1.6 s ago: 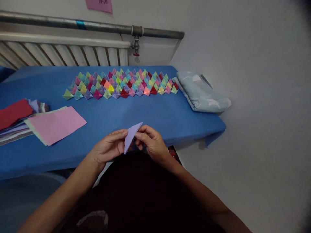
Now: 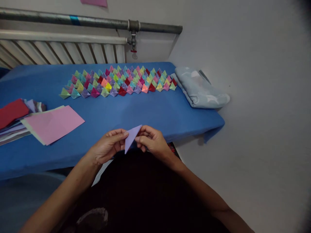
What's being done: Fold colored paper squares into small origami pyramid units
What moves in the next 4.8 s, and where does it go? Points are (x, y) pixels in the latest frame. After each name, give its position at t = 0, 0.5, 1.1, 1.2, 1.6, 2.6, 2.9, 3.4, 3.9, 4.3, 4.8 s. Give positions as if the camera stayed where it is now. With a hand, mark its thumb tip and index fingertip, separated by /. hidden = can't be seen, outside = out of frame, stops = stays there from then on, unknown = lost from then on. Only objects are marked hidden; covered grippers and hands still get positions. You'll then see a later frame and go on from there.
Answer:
folded lavender origami paper: (132, 137) (132, 137) (131, 139) (131, 139) (131, 139) (134, 141) (133, 144) (134, 147) (136, 146) stops
left hand: (132, 133)/(130, 136) (132, 134)/(129, 136) (132, 134)/(128, 137) (132, 135)/(128, 137) (133, 135)/(128, 137) (136, 139)/(129, 143) (136, 141)/(128, 144) (137, 143)/(130, 147) (139, 143)/(132, 146) (138, 137)/(132, 141) (138, 136)/(132, 140)
right hand: (135, 138)/(135, 136) (134, 139)/(135, 136) (135, 139)/(134, 137) (135, 139)/(134, 137) (135, 138)/(134, 138) (139, 138)/(138, 138) (137, 141)/(137, 140) (139, 146)/(137, 141) (136, 143)/(137, 140) (137, 141)/(139, 140) (137, 140)/(139, 141)

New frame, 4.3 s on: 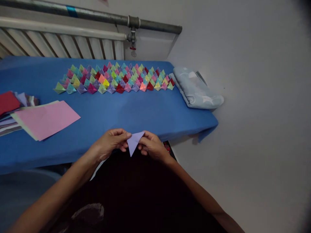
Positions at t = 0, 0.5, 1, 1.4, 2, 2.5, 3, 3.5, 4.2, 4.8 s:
folded lavender origami paper: (134, 141) (134, 141) (136, 138) (137, 137) (138, 129) (137, 124) (134, 124) (133, 125) (131, 125) (129, 127)
left hand: (135, 135)/(129, 138) (135, 133)/(129, 137) (136, 131)/(131, 136) (136, 132)/(131, 137) (135, 137)/(134, 133) (131, 125)/(131, 126) (129, 126)/(129, 120) (128, 127)/(128, 121) (127, 127)/(128, 122) (127, 127)/(129, 125)
right hand: (134, 138)/(136, 138) (134, 138)/(136, 138) (135, 138)/(135, 136) (137, 136)/(136, 136) (140, 130)/(138, 131) (138, 125)/(139, 131) (136, 124)/(136, 130) (136, 125)/(138, 132) (135, 128)/(134, 132) (134, 131)/(132, 133)

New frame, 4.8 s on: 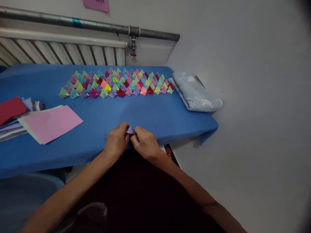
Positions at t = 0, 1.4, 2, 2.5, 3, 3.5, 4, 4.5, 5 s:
folded lavender origami paper: (130, 131) (121, 136) (119, 132) (124, 125) (129, 128) (134, 128) stops
left hand: (128, 130)/(130, 128) (131, 136)/(126, 131) (126, 131)/(124, 129) (125, 125)/(124, 125) (126, 124)/(127, 124) (128, 127)/(131, 124) (132, 128)/(129, 122) (132, 128)/(126, 126) (128, 126)/(130, 121)
right hand: (135, 135)/(133, 137) (132, 133)/(132, 134) (134, 130)/(131, 132) (131, 131)/(123, 124) (135, 128)/(127, 121) (140, 128)/(131, 122) stops

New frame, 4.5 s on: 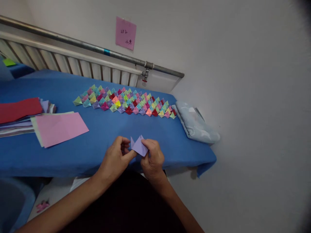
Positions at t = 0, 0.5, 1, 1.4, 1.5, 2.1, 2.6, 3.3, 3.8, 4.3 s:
folded lavender origami paper: (139, 147) (139, 146) (140, 150) (144, 153) (146, 152) (145, 149) (146, 148) (138, 154) stops
left hand: (137, 147)/(131, 144) (135, 144)/(136, 140) (136, 144)/(134, 146) (142, 153)/(142, 142) (142, 157)/(144, 143) (138, 151)/(142, 150) (141, 150)/(139, 139) (138, 141)/(138, 146) (139, 142)/(137, 146) (137, 140)/(136, 143)
right hand: (147, 146)/(141, 141) (147, 147)/(140, 140) (149, 150)/(141, 143) (142, 150)/(145, 140) (144, 151)/(146, 141) (145, 146)/(141, 142) (146, 147)/(142, 140) (141, 150)/(138, 140) (142, 152)/(138, 145) (144, 152)/(139, 145)

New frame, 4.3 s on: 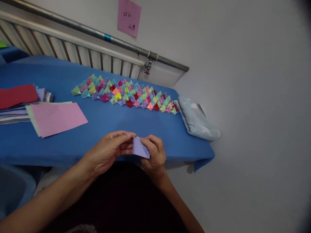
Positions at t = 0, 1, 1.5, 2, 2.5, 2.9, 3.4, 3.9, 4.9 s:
folded lavender origami paper: (140, 148) (140, 150) (138, 151) (132, 144) (130, 142) (136, 139) (139, 146) (140, 150) (140, 153)
left hand: (138, 133)/(137, 136) (139, 140)/(137, 141) (139, 138)/(133, 143) (132, 134)/(126, 136) (130, 133)/(124, 137) (136, 136)/(133, 136) (135, 150)/(138, 151) (135, 153)/(137, 151) (133, 154)/(138, 153)
right hand: (145, 147)/(140, 139) (143, 147)/(141, 139) (142, 149)/(136, 140) (138, 144)/(138, 138) (134, 143)/(135, 137) (136, 144)/(140, 137) (142, 149)/(140, 144) (142, 152)/(140, 152) (139, 156)/(141, 159)

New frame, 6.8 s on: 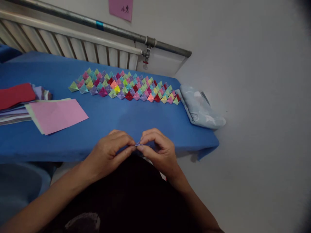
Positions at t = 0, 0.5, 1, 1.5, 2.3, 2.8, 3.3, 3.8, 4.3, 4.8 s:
folded lavender origami paper: (138, 145) (138, 144) (135, 148) (132, 139) (130, 138) (130, 133) (131, 126) (128, 127) (131, 125) (130, 124)
left hand: (135, 145)/(135, 149) (133, 140)/(131, 145) (136, 136)/(131, 144) (132, 130)/(127, 134) (132, 130)/(123, 137) (134, 127)/(125, 133) (135, 119)/(126, 123) (129, 120)/(125, 122) (128, 131)/(135, 126) (128, 130)/(132, 122)
right hand: (138, 145)/(140, 148) (141, 142)/(142, 140) (137, 139)/(141, 146) (132, 145)/(131, 149) (130, 142)/(137, 150) (131, 138)/(136, 145) (140, 125)/(139, 130) (133, 134)/(128, 131) stops

